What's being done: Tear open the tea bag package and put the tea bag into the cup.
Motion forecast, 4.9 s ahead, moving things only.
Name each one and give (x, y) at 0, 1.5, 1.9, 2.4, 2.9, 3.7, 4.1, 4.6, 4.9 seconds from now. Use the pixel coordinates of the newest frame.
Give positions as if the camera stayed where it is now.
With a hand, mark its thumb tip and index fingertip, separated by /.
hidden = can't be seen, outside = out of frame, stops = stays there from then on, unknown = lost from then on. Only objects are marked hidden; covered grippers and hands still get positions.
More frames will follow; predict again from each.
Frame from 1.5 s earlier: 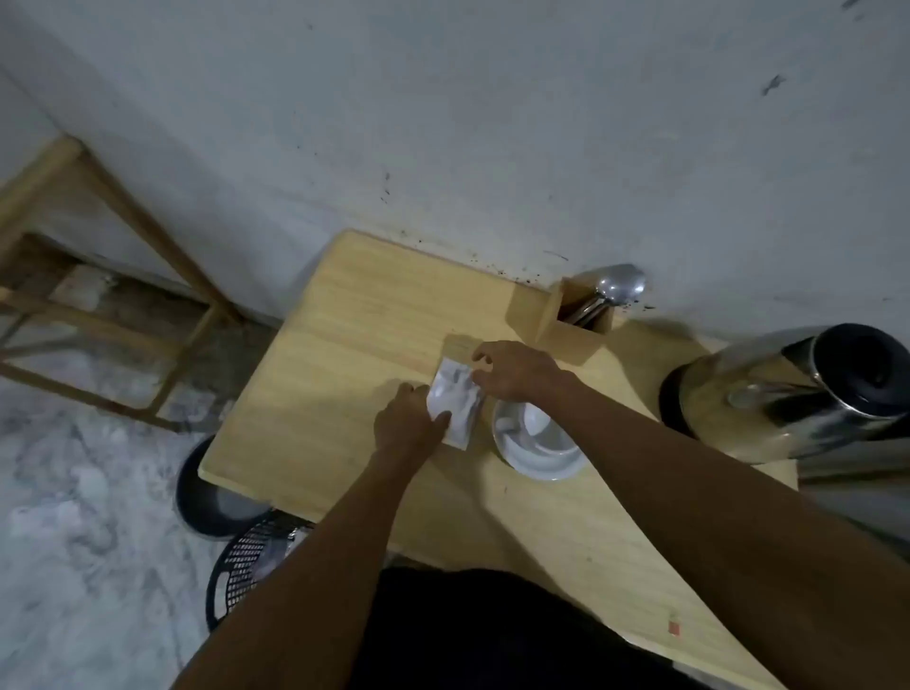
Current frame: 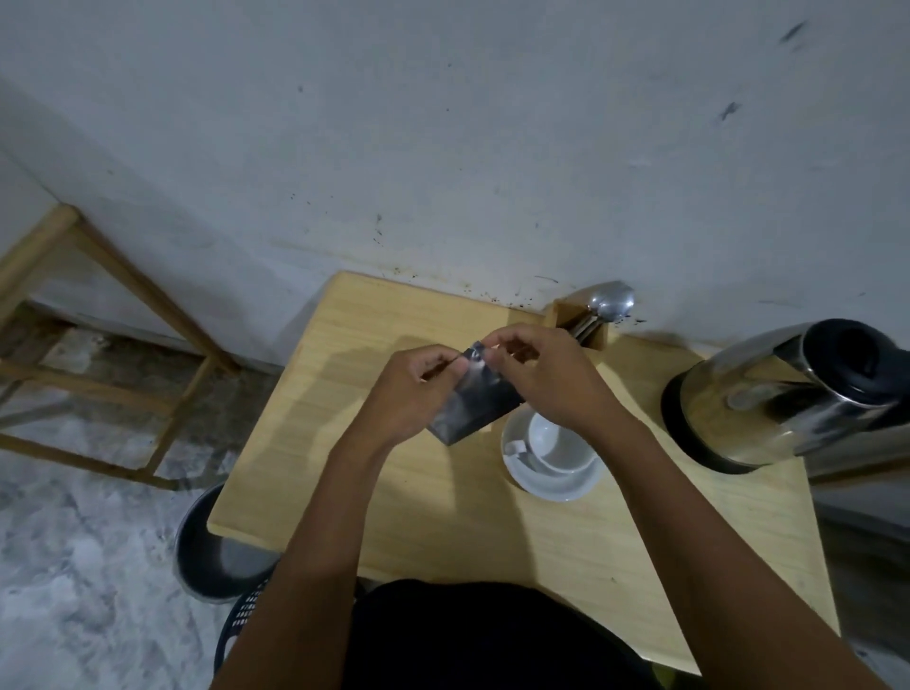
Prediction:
silver foil tea packet: (472, 403) (489, 423) (503, 420) (491, 421) (487, 397) (462, 397) (430, 413) (422, 428) (462, 423)
narrow foil strip: hidden hidden hidden hidden hidden (609, 386) (505, 412) (477, 434) (477, 434)
left hand: (462, 361)/(472, 372) (494, 347)/(507, 368) (501, 354)/(516, 377) (488, 341)/(509, 356) (488, 346)/(497, 372) (452, 355)/(470, 367) (417, 373)/(425, 395) (406, 394)/(422, 411) (447, 391)/(460, 394)
right hand: (487, 348)/(481, 348) (519, 354)/(516, 361) (516, 368)/(515, 361) (522, 353)/(516, 351) (528, 356)/(520, 353) (639, 364)/(646, 362) (512, 373)/(512, 366) (488, 359)/(475, 359) (486, 418)/(482, 423)

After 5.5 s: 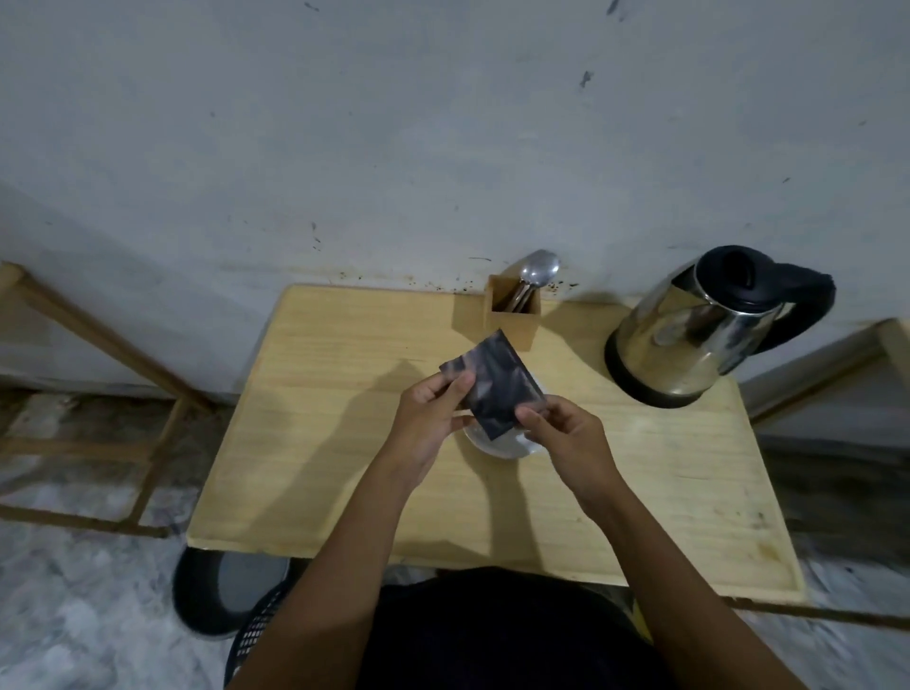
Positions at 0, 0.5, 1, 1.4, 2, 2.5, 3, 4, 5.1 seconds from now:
silver foil tea packet: (493, 386) (565, 402) (551, 390) (535, 382) (533, 374) (528, 371) (524, 371) (514, 375) (514, 386)
left hand: (473, 377)/(484, 375) (480, 413)/(474, 392) (473, 416)/(478, 417) (472, 414)/(482, 409) (471, 415)/(483, 408) (470, 415)/(480, 406) (471, 412)/(479, 403) (471, 410)/(481, 404) (487, 382)/(486, 383)
right hand: (521, 412)/(518, 414) (595, 418)/(588, 415) (574, 393)/(572, 365) (564, 376)/(551, 344) (557, 366)/(552, 343) (550, 361)/(549, 342) (545, 360)/(545, 344) (533, 360)/(529, 356) (539, 360)/(540, 362)

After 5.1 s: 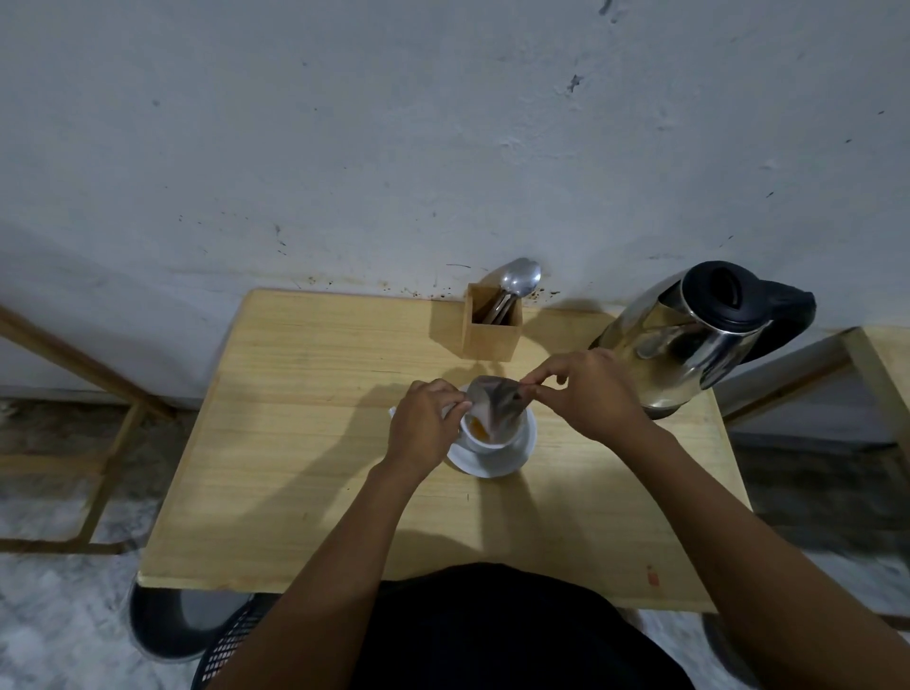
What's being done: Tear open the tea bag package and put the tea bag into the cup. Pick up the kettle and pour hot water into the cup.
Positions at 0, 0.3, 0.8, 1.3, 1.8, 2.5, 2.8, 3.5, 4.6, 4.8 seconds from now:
silver foil tea packet: (495, 404) (495, 399) (497, 390) (471, 402) (393, 432) (403, 427) (395, 428) stops
steel kettle with black lid and handle: (680, 340) (680, 340) (680, 340) (680, 340) (680, 340) (680, 340) (680, 340) (692, 346) (701, 343) (702, 339)
left hand: (467, 400)/(466, 400) (468, 398)/(467, 398) (470, 398)/(470, 399) (462, 384)/(468, 410) (385, 430)/(367, 448) (414, 444)/(403, 431) (466, 412)/(461, 411) (460, 411)/(460, 414) (469, 410)/(464, 414) (469, 410)/(461, 413)
right hand: (522, 380)/(523, 381) (524, 375)/(525, 378) (526, 373)/(526, 378) (505, 417)/(501, 421) (476, 446)/(502, 388) (479, 440)/(498, 387) (567, 398)/(578, 374) (776, 296)/(777, 286) (754, 288)/(780, 314) (755, 279)/(780, 303)

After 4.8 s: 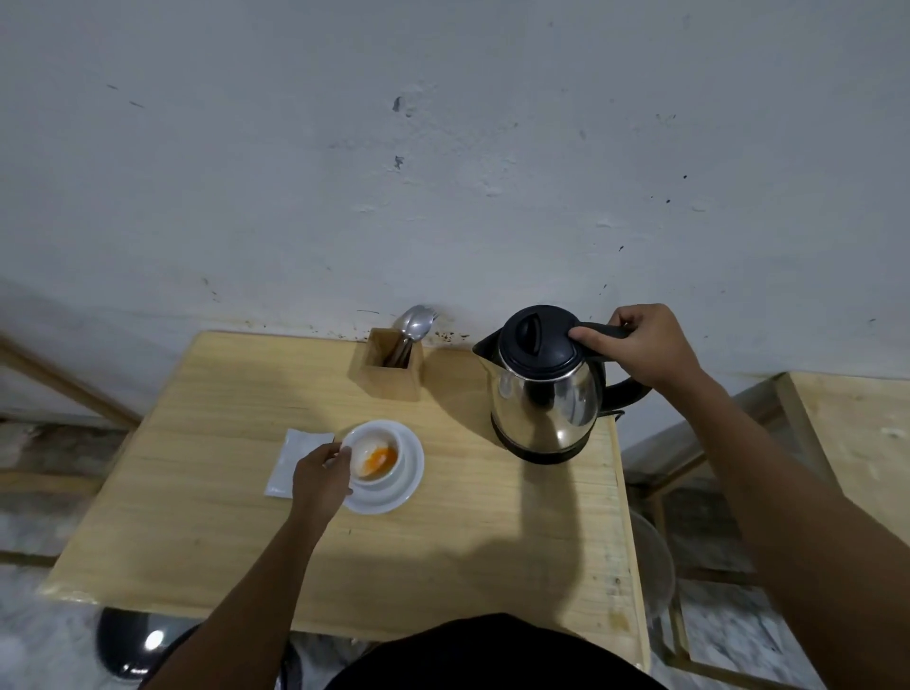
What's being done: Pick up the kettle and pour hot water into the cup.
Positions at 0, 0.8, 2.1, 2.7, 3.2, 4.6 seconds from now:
steel kettle with black lid and handle: (542, 386) (456, 427) (458, 431) (468, 431) (474, 434) (479, 430)
right hand: (571, 330)/(616, 352) (399, 375)/(458, 362) (370, 394)/(427, 364) (379, 392)/(437, 363) (385, 393)/(445, 364) (449, 360)/(514, 367)

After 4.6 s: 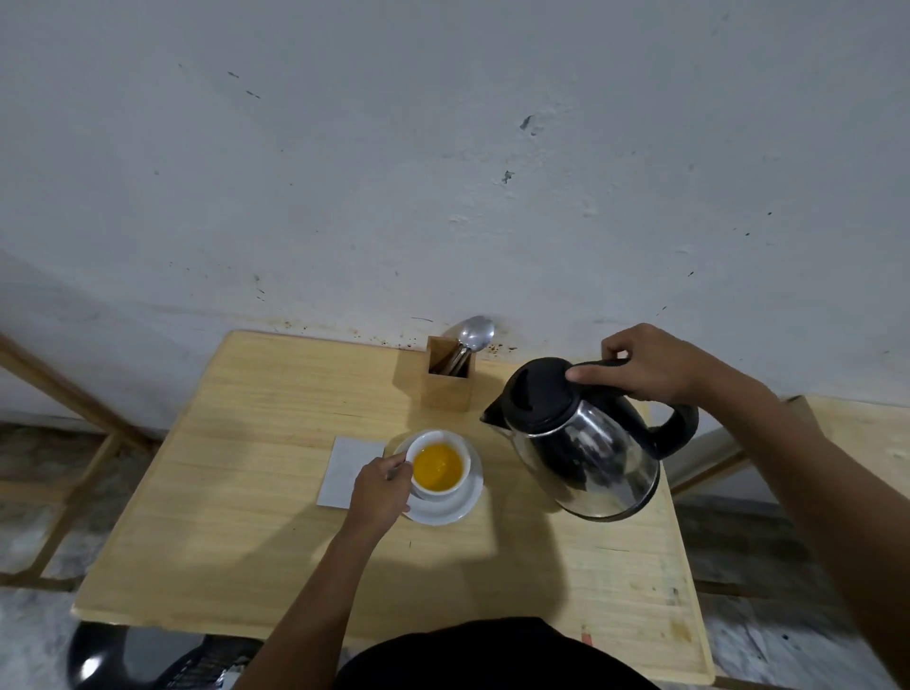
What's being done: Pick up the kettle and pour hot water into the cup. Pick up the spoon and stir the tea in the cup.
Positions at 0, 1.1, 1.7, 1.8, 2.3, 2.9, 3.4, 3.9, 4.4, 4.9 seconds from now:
steel kettle with black lid and handle: (576, 441) (608, 399) (608, 401) (605, 399) (605, 399) (613, 396) stops
metal spoon: hidden hidden hidden hidden hidden hidden (467, 350) (470, 352) (513, 346) (476, 479)
left hand: (406, 460)/(408, 452) (409, 460)/(422, 478) (409, 461)/(417, 473) (409, 464)/(416, 477) (412, 460)/(424, 469) (409, 459)/(413, 460) (408, 459)/(413, 473) (410, 457)/(415, 458) stops
right hand: (567, 371)/(620, 381) (685, 341)/(690, 380) (689, 343)/(703, 383) (688, 338)/(700, 382) (694, 338)/(687, 345) (478, 352)/(472, 358) (466, 353)/(472, 361) (471, 342)/(479, 361) (504, 320)/(502, 330) (470, 469)/(467, 451)

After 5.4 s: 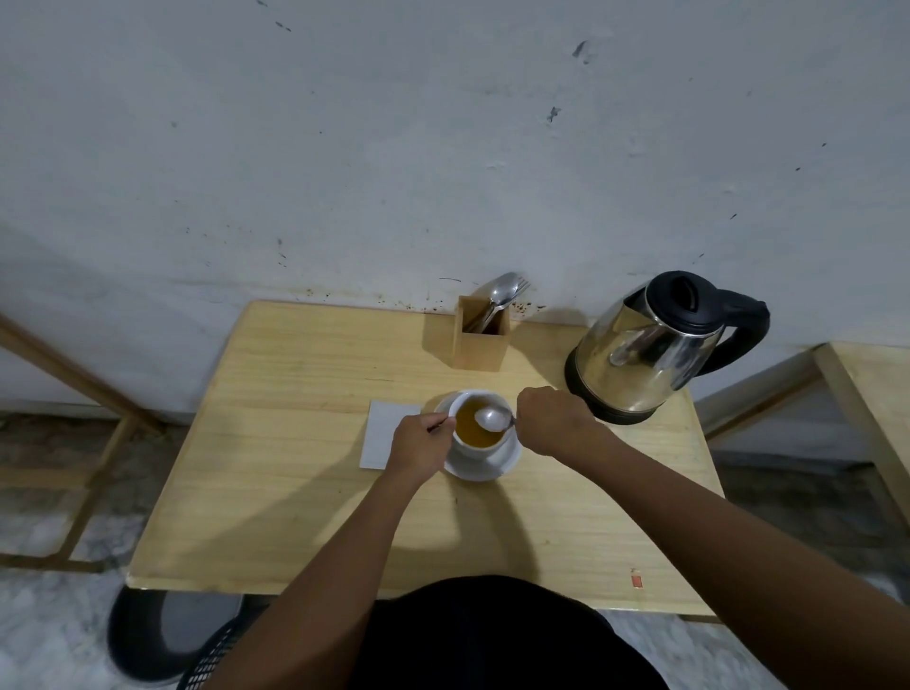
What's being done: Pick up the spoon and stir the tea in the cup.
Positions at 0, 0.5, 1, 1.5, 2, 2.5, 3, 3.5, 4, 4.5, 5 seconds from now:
metal spoon: (512, 423) (493, 416) (486, 417) (487, 418) (489, 417) (502, 420) (521, 430) (522, 430) (522, 432) (521, 439) (560, 443)
right hand: (526, 417)/(529, 415) (503, 406)/(503, 400) (486, 404)/(498, 398) (490, 403)/(499, 394) (490, 405)/(500, 396) (509, 405)/(517, 406) (549, 453)/(541, 438) (546, 457)/(541, 442) (544, 462)/(541, 448) (555, 464)/(537, 452) (576, 467)/(567, 460)

